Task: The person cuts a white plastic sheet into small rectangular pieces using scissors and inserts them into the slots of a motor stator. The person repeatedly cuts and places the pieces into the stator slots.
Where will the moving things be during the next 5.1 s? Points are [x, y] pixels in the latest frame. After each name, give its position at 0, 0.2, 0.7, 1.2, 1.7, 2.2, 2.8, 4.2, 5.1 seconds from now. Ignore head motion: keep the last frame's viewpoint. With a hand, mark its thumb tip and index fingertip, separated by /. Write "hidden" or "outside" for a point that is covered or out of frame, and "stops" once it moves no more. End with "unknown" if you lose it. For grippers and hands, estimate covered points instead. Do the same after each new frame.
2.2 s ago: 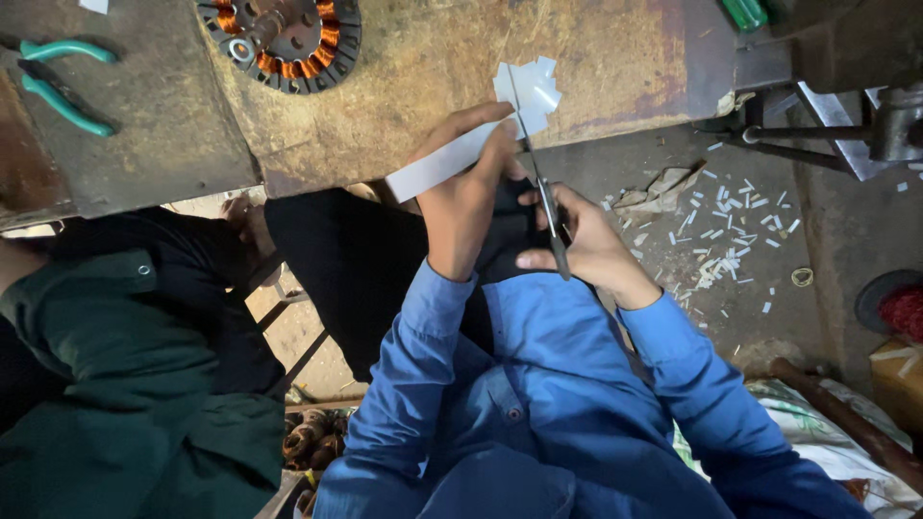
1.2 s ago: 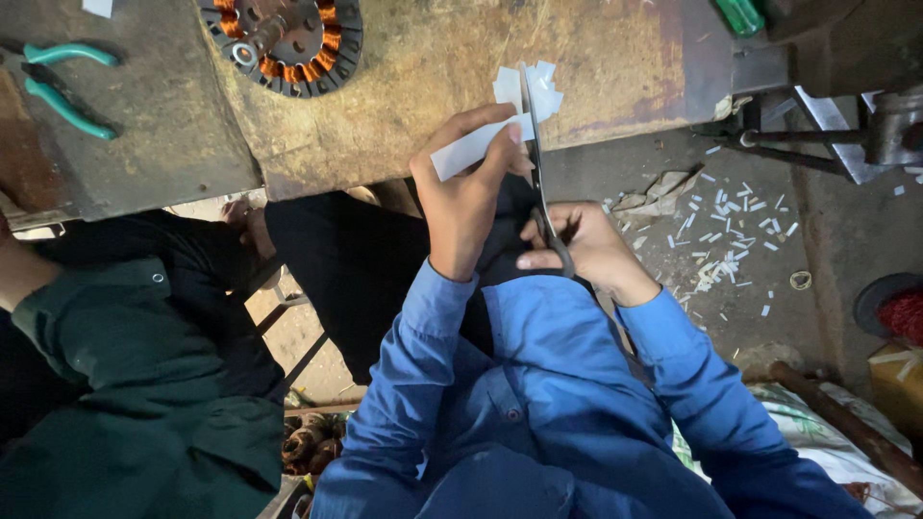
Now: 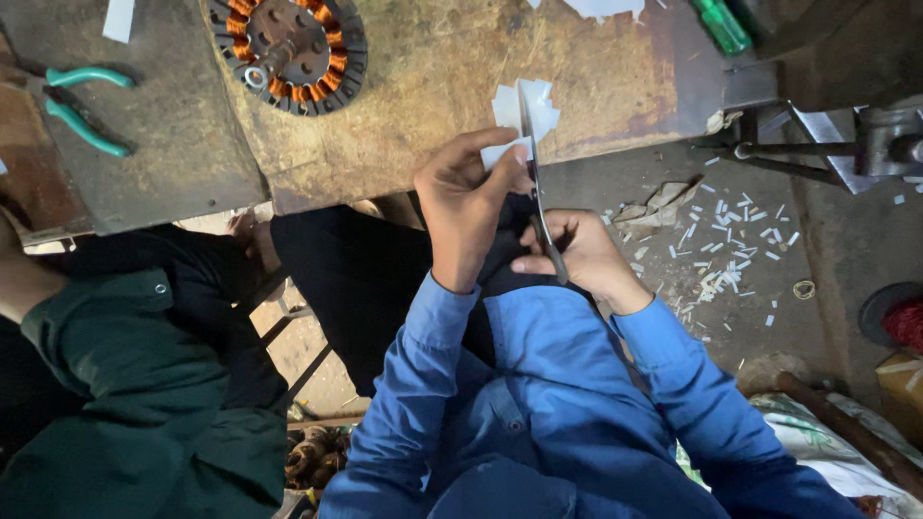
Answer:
large black-handled scissors: [535, 179] [535, 188] [536, 183] [532, 187] [536, 187] [644, 68] [618, 26] stops
white plastic strip: [506, 153] [505, 144] [511, 139] [514, 143] [451, 167] [499, 168] [560, 169] [518, 245] [473, 239]
left hand: [519, 151]/[513, 133] [507, 148]/[506, 129] [504, 145]/[501, 126] [510, 150]/[488, 117] [439, 181]/[417, 155] [300, 342]/[278, 339] [469, 289]/[458, 274] [507, 266]/[503, 245] [482, 245]/[480, 241]
right hand: [516, 274]/[524, 246] [519, 276]/[525, 236] [515, 274]/[521, 235] [511, 274]/[519, 237] [527, 272]/[535, 245] [658, 131]/[696, 74] [571, 180]/[575, 171] [522, 240]/[527, 237] [620, 106]/[640, 70]

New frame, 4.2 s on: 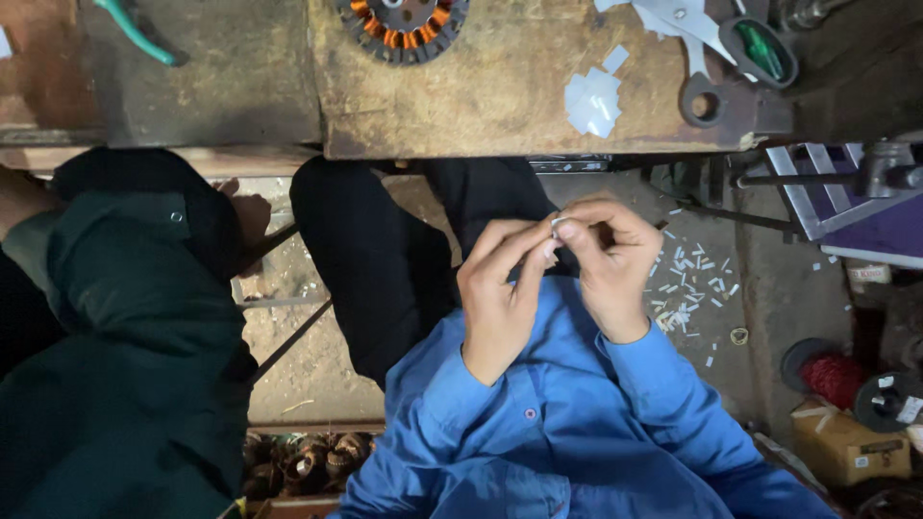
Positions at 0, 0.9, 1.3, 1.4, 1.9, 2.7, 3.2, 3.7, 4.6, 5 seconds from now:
large black-handled scissors: [699, 29] [699, 29] [688, 96] [688, 120] [610, 232] [710, 134] [701, 65] stops
motor stator with copper coils: [402, 7] [402, 7] [402, 7] [402, 7] [402, 7] [402, 7] [402, 7] [402, 7] [505, 149] [506, 146]
white plastic strip: [557, 226] [516, 213] [537, 203] [547, 208] [561, 211] [546, 198] [565, 196] [636, 137] [535, 182] [531, 181]
left hand: [546, 244]/[547, 222] [524, 220]/[522, 216] [532, 214]/[538, 201] [535, 217]/[540, 203] [546, 219]/[554, 207] [534, 202]/[537, 183] [552, 195]/[553, 182] outside [510, 174]/[494, 127] [513, 176]/[498, 129]
right hand: [558, 224]/[562, 223] [670, 112]/[698, 80] [686, 174]/[730, 130] [685, 192]/[736, 150] [584, 317]/[587, 291] [684, 191]/[744, 175] [590, 217]/[599, 180] [634, 153]/[639, 120] [550, 182]/[558, 177] [548, 182]/[549, 183]

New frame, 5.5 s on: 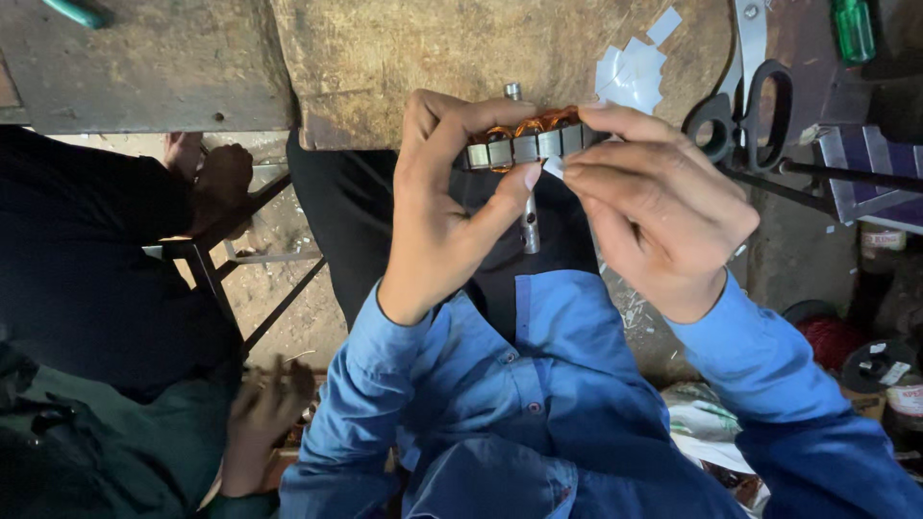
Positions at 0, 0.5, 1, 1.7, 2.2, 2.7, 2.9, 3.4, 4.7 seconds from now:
large black-handled scissors: [751, 36] [751, 36] [751, 36] [751, 36] [751, 36] [751, 36] [751, 36] [751, 36] [707, 57]
motor stator with copper coils: [524, 144] [537, 136] [522, 144] [492, 162] [502, 140] [524, 86] [517, 82] [536, 87] [485, 45]
white plastic strip: [554, 167] [556, 149] [541, 160] [513, 179] [528, 138] [544, 99] [552, 82] hidden hidden
left hand: [530, 175]/[514, 126] [547, 166]/[524, 121] [537, 172]/[512, 112] [536, 242]/[490, 155] [524, 201]/[464, 128] [526, 134]/[491, 92] [521, 127]/[513, 108] [527, 137]/[534, 121] [570, 175]/[567, 171]
right hand: [575, 173]/[573, 165] [573, 156]/[568, 140] [538, 158]/[604, 108] [508, 211]/[540, 156] [525, 161]/[557, 111] [548, 130]/[584, 102] [552, 112]/[579, 79] [568, 110]/[553, 92] [692, 169]/[726, 159]

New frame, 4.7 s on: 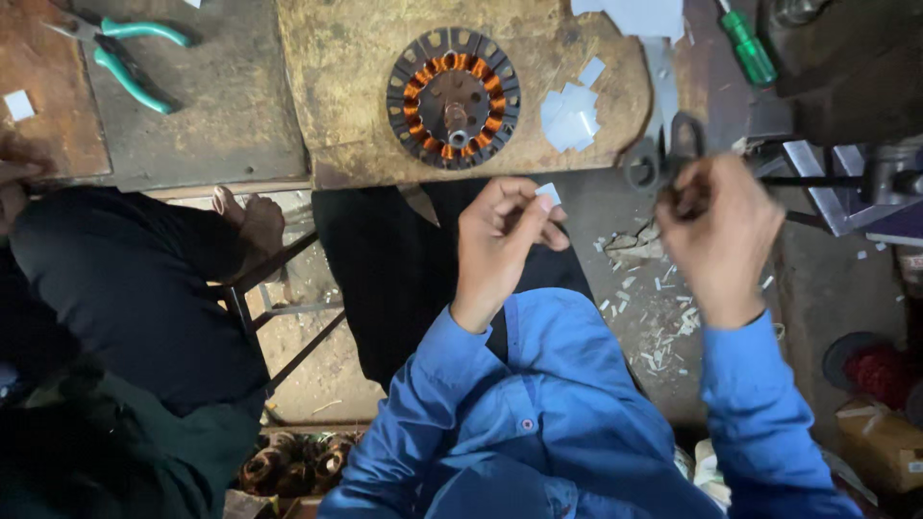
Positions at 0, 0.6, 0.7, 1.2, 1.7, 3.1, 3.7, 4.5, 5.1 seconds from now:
large black-handled scissors: [663, 89] [578, 225] [577, 227] [588, 235] [603, 253] [681, 92] stops
motor stator with copper coils: [453, 98] [453, 98] [453, 98] [453, 98] [453, 98] [453, 98] [453, 98] [494, 97] [495, 147]
small white plastic piece: [548, 195] [568, 182] [572, 174] [563, 177] [546, 193] [538, 230] [539, 231] [582, 106] [519, 166]
left hand: [545, 200]/[544, 197] [561, 189]/[565, 185] [563, 187]/[564, 183] [556, 192]/[553, 184] [541, 208]/[546, 202] [521, 242]/[521, 228] [537, 243]/[523, 229] [477, 104]/[451, 47] [488, 187]/[468, 129]
right hand: [662, 189]/[689, 177] [565, 329]/[576, 297] [560, 323]/[575, 302] [574, 323]/[589, 300] [607, 309]/[630, 282] [552, 235]/[557, 225] [551, 238]/[551, 219] [598, 103]/[590, 90] [532, 174]/[529, 166]

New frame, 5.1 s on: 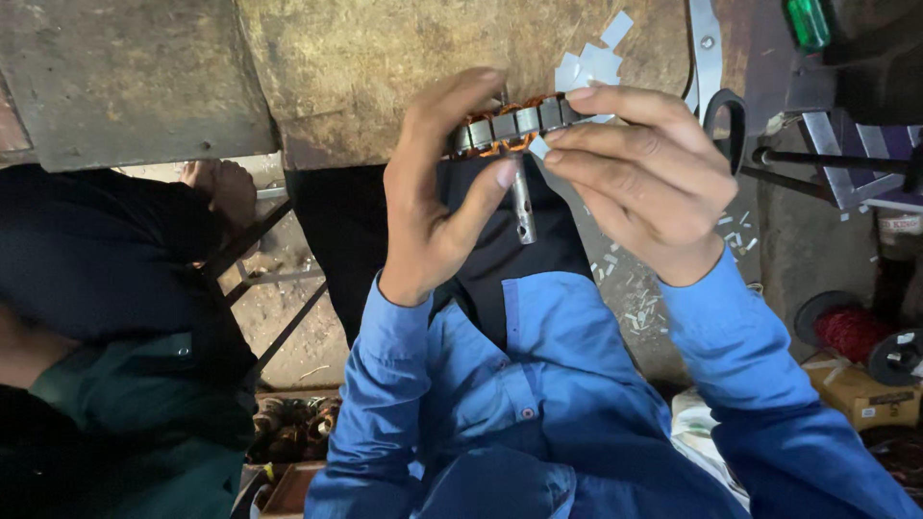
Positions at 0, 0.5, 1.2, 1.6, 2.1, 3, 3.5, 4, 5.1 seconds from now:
large black-handled scissors: [707, 55] [707, 55] [707, 55] [707, 55] [707, 55] [707, 55] [707, 55] [707, 55] [699, 87]
motor stator with copper coils: [512, 125] [519, 132] [526, 123] [522, 135] [508, 180] [533, 153] [507, 132] [468, 100] [459, 70]
small white plastic piece: [539, 147] [539, 145] [538, 137] [545, 145] [521, 177] hidden hidden [495, 75] hidden
left hand: [503, 172]/[483, 104] [520, 163]/[506, 122] [535, 150]/[517, 114] [531, 157]/[513, 113] [543, 223]/[502, 164] [516, 180]/[524, 128] [502, 160]/[500, 150] [450, 108]/[443, 94] [577, 180]/[583, 168]
right hand: [552, 156]/[552, 148] [553, 158]/[560, 151] [560, 143]/[560, 129] [543, 148]/[590, 105] [523, 209]/[544, 157] [539, 172]/[579, 128] [541, 140]/[560, 134] [590, 116]/[620, 80] [663, 203]/[703, 189]

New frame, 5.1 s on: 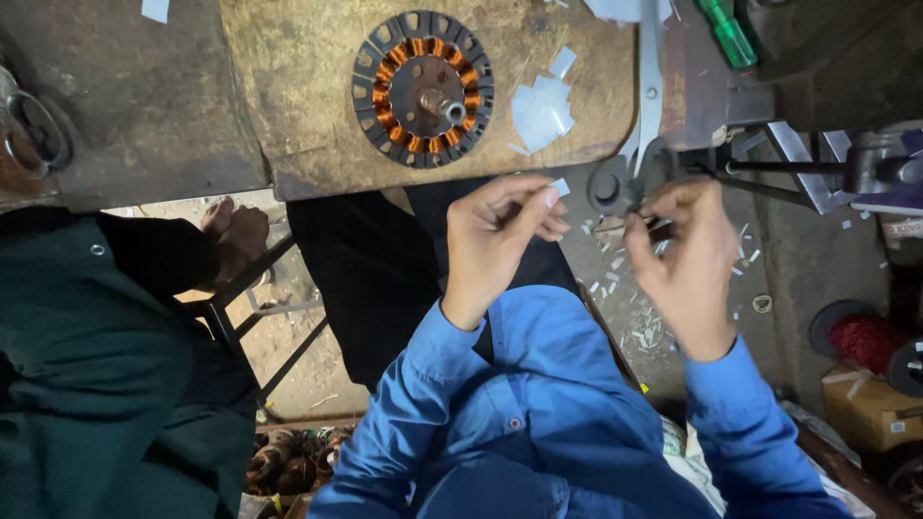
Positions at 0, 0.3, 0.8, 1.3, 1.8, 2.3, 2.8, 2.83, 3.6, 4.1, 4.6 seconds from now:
large black-handled scissors: [649, 104] [608, 233] [570, 247] [550, 223] [589, 229] [644, 71] stops
motor stator with copper coils: [423, 89] [423, 89] [423, 89] [423, 89] [423, 89] [423, 89] [423, 89] [423, 89] [423, 89] [462, 128] [463, 153]
small white plastic piece: [558, 189] [562, 186] [539, 190] [529, 183] [513, 185] [526, 215] [552, 228] [556, 232] [550, 230] [523, 124] [491, 173]
left hand: [548, 193]/[554, 183] [550, 191]/[558, 182] [530, 195]/[537, 184] [519, 191]/[526, 187] [504, 195]/[511, 188] [515, 218]/[519, 210] [538, 237]/[533, 231] [538, 241]/[534, 233] [546, 243]/[529, 230] [450, 136]/[426, 82] [465, 177]/[450, 142]
right hand: [630, 211]/[664, 196] [622, 289]/[581, 291] [570, 322]/[586, 306] [545, 328]/[555, 295] [577, 308]/[593, 287] [598, 178]/[616, 155] [559, 233]/[565, 222] [559, 235]/[566, 225] [558, 229]/[560, 208] [534, 124]/[548, 112] [503, 188]/[502, 179]

